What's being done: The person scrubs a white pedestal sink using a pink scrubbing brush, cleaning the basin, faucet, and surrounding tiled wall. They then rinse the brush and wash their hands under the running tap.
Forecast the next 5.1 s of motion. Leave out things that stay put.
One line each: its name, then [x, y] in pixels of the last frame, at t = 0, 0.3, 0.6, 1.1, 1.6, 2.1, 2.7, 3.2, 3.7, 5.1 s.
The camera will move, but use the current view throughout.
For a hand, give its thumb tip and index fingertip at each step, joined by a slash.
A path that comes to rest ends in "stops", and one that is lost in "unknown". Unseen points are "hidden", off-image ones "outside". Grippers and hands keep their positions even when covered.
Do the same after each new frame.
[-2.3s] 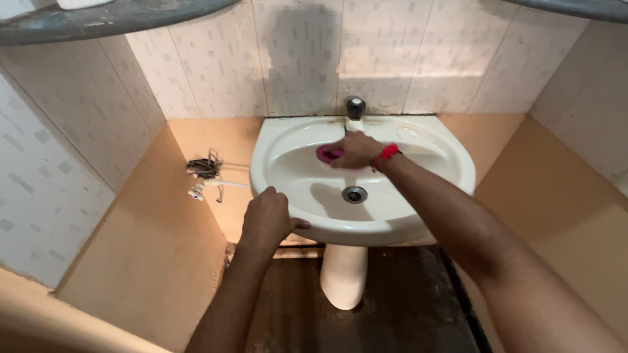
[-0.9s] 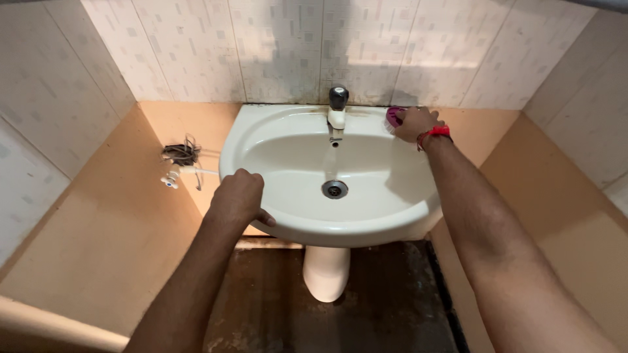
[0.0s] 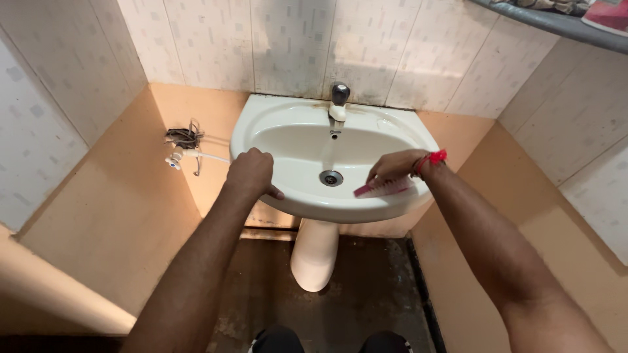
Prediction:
pink scrubbing brush: [381, 186] [339, 187] [396, 187] [377, 188] [369, 179] [342, 184] [391, 180] [379, 173] [432, 131] [426, 141]
right hand: [368, 187]/[368, 183] [339, 185]/[327, 181] [379, 187]/[386, 183] [362, 186]/[360, 185] [364, 194]/[359, 177] [336, 203]/[333, 182] [382, 193]/[377, 180] [372, 186]/[370, 171] [425, 143]/[427, 129] [426, 161]/[420, 148]

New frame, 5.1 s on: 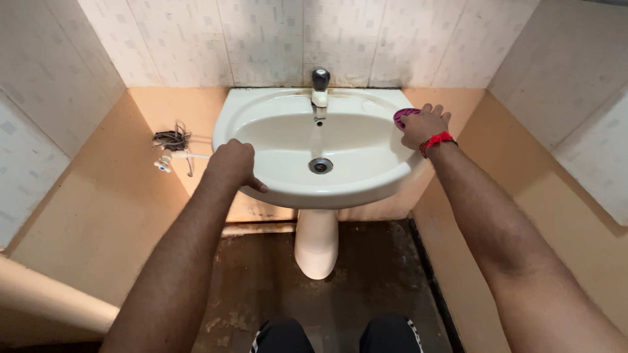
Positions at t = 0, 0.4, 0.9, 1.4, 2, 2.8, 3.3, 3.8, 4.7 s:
pink scrubbing brush: [410, 120] [405, 122] [373, 94] [352, 91] [406, 113] [333, 174] [396, 144] [388, 161] [365, 93]
right hand: [411, 141]/[405, 128] [408, 139]/[400, 125] [373, 109]/[367, 92] [353, 103]/[348, 88] [407, 128]/[403, 121] [322, 174]/[315, 173] [384, 154]/[396, 143] [369, 169]/[394, 165] [368, 108]/[362, 89]

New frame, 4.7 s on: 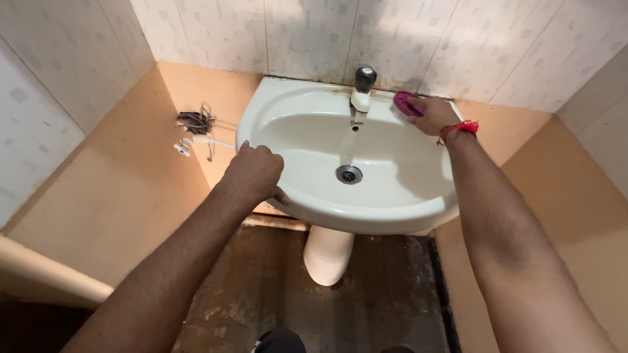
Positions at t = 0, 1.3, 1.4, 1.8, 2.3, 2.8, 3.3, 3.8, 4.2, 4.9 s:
pink scrubbing brush: [410, 105] [388, 197] [357, 193] [349, 191] [360, 188] [390, 195] [418, 190] [380, 195] [471, 157] [413, 100]
right hand: [411, 122]/[408, 100] [383, 188]/[371, 188] [347, 189]/[343, 184] [350, 205]/[337, 184] [351, 212]/[350, 185] [378, 216]/[383, 190] [408, 206]/[406, 189] [367, 217]/[370, 192] [469, 174]/[467, 153] [402, 112]/[410, 99]

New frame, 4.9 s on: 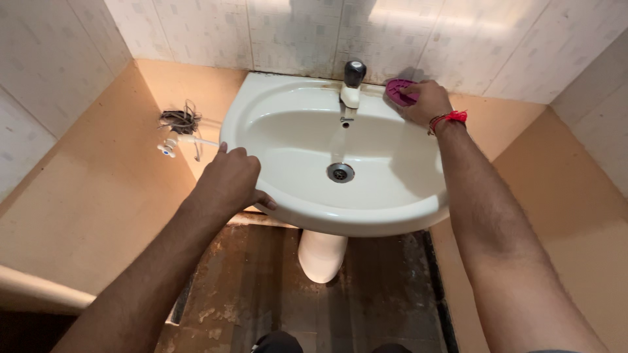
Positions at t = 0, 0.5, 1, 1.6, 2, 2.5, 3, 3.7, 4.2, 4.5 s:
pink scrubbing brush: [403, 93] [410, 98] [437, 134] [320, 190] [423, 188] [440, 129] [389, 93] [436, 123] [399, 200] [318, 192]
right hand: [392, 106]/[400, 91] [395, 108]/[409, 98] [434, 152]/[430, 135] [320, 186]/[311, 175] [399, 193]/[422, 189] [449, 144]/[441, 125] [390, 110]/[389, 91] [433, 144]/[435, 122] [382, 212]/[393, 200] [316, 195]/[318, 185]

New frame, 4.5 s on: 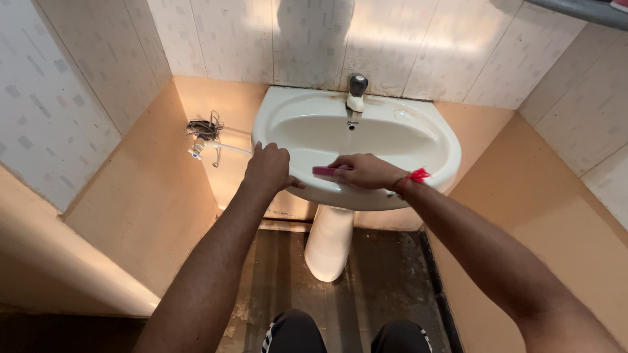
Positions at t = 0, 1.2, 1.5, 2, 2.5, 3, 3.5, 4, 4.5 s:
pink scrubbing brush: [336, 174] [379, 97] [401, 102] [426, 129] [363, 178] [385, 180] [348, 177] [328, 176] [249, 140]
left hand: [304, 191]/[280, 165] [301, 188]/[279, 166] [298, 192]/[276, 169] [298, 190]/[272, 167] [299, 192]/[276, 164] [298, 193]/[274, 170] [341, 188]/[354, 154] [321, 197]/[332, 160] [261, 147]/[247, 131]
right hand: [335, 174]/[334, 170] [380, 109]/[375, 93] [400, 115]/[397, 99] [421, 143]/[420, 129] [366, 172]/[354, 169] [391, 180]/[380, 170] [345, 195]/[362, 169] [389, 214]/[411, 197] [338, 298]/[341, 291]

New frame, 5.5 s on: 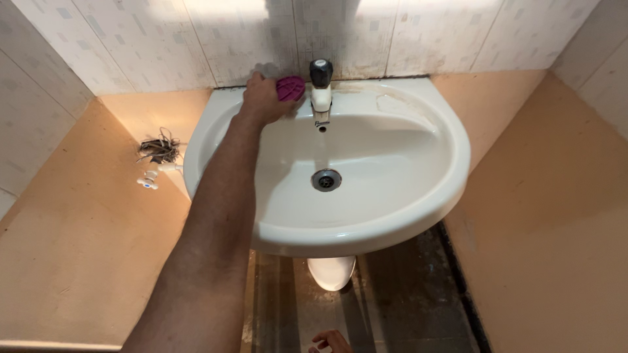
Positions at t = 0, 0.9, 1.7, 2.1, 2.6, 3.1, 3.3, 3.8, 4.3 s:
pink scrubbing brush: [285, 90] [264, 94] [243, 103] [232, 119] [295, 79] [241, 114] [239, 110] [301, 87] [277, 87]
left hand: [297, 108]/[276, 90] [281, 108]/[254, 86] [257, 121]/[232, 102] [246, 141]/[222, 119] [304, 91]/[290, 84] [256, 134]/[230, 118] [255, 132]/[226, 116] [312, 106]/[288, 87] [291, 107]/[259, 84]
right hand: [311, 339]/[313, 335] [321, 114]/[304, 90] [326, 97]/[329, 93] [339, 109]/[339, 107] [309, 96]/[310, 94] [334, 114]/[328, 99] [331, 110]/[327, 99] [331, 114]/[325, 96] [333, 110]/[330, 95]

